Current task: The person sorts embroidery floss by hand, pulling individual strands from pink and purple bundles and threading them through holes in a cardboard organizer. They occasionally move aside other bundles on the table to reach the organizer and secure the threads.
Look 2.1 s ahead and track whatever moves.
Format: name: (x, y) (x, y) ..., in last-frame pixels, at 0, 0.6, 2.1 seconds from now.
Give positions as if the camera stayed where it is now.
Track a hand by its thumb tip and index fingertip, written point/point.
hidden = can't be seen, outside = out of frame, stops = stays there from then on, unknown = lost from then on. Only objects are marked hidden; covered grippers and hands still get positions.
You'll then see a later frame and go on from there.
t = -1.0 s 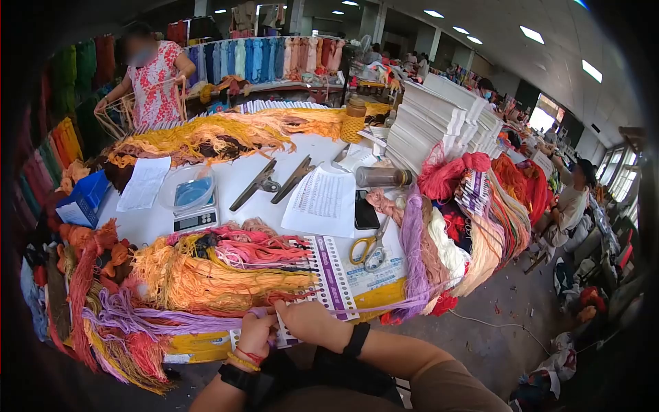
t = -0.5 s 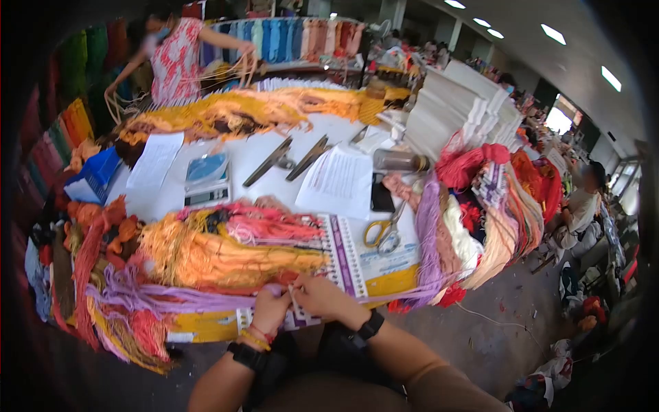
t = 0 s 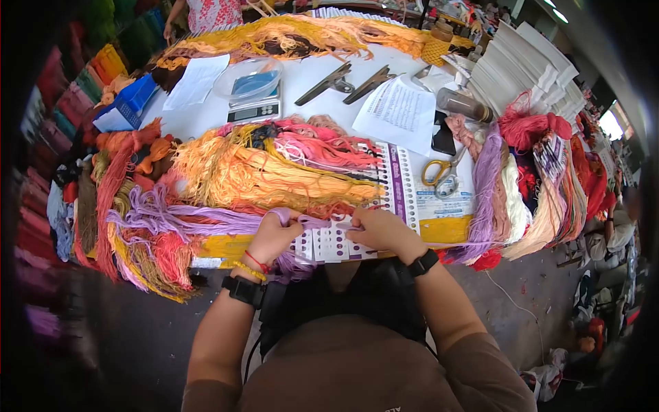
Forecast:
long purple floss bundle: (206, 219) (211, 221) (233, 230)
white and purple punched organizer cards: (327, 243) (346, 243) (376, 239)
left hand: (301, 227)/(304, 223) (324, 219)/(336, 224) (300, 250)/(320, 245)
right hand: (352, 235)/(359, 226) (352, 229)/(358, 227) (302, 268)/(300, 264)

